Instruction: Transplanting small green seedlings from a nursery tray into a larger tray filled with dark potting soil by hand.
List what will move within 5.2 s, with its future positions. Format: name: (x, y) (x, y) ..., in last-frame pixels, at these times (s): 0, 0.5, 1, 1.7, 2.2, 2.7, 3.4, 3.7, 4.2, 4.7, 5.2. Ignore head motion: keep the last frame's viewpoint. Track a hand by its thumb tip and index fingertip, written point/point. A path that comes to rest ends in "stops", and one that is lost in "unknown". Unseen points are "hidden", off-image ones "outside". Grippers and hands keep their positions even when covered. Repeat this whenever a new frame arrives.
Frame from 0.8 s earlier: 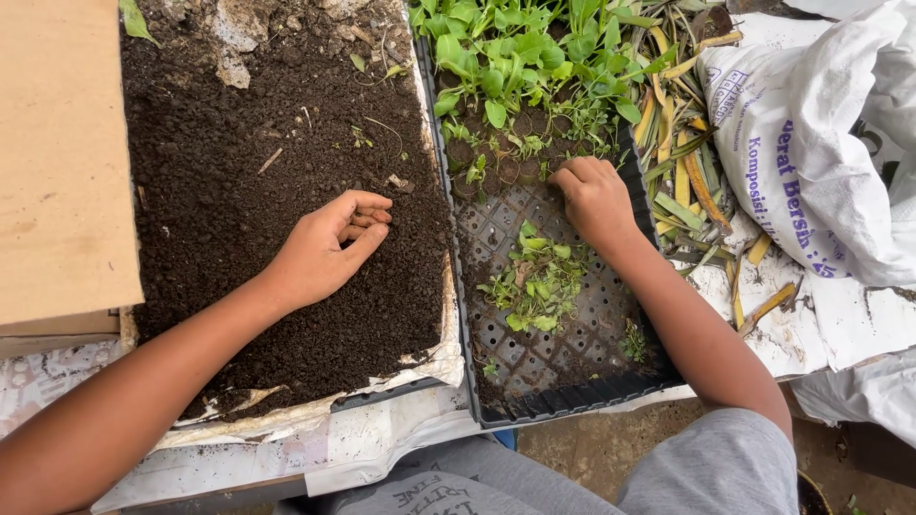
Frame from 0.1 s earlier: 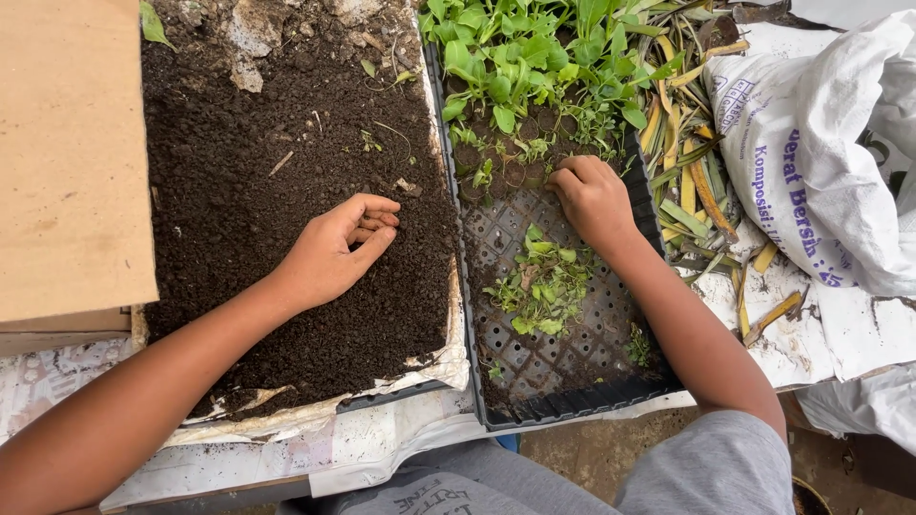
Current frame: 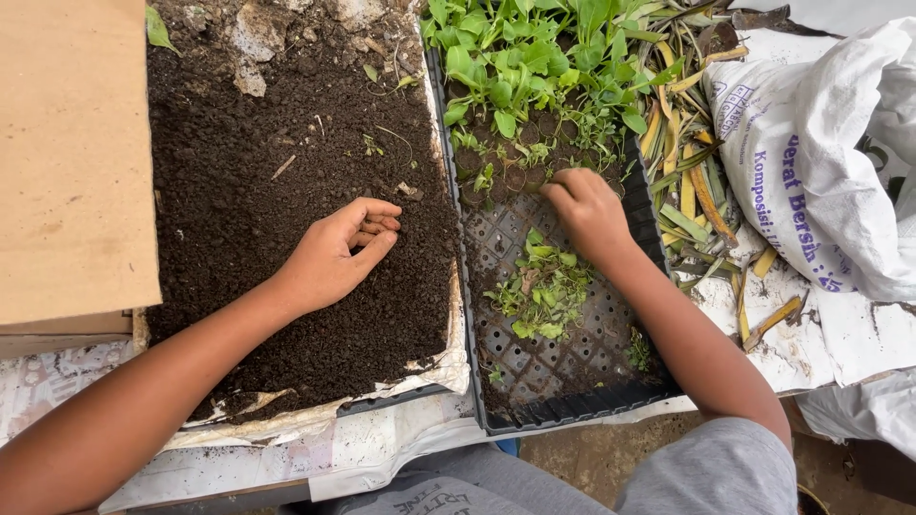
small seedling with soil plug: hidden hidden (591, 188) (591, 188) (591, 188) (591, 188) (591, 188) (591, 188) (588, 191) (597, 191) (616, 189)
right hand: (549, 189)/(548, 192) (526, 182)/(526, 177) (515, 194)/(516, 179) (478, 207)/(481, 181) (556, 195)/(561, 174) (580, 207)/(581, 188) (616, 208)/(622, 190) (605, 191)/(615, 184) (563, 203)/(582, 183) (571, 199)/(588, 179) (592, 205)/(609, 188)

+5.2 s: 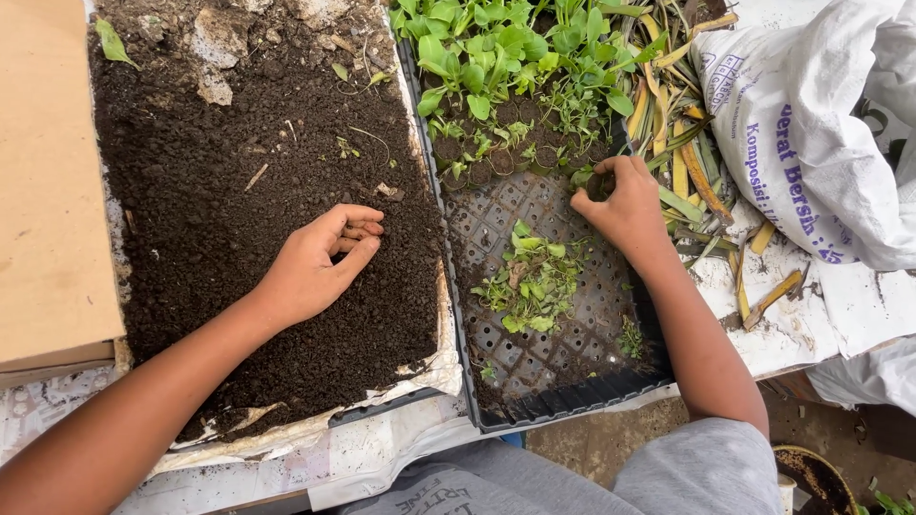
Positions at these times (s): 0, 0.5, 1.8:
right hand: (582, 193)/(599, 175) (591, 195)/(598, 172) (561, 164)/(558, 166)

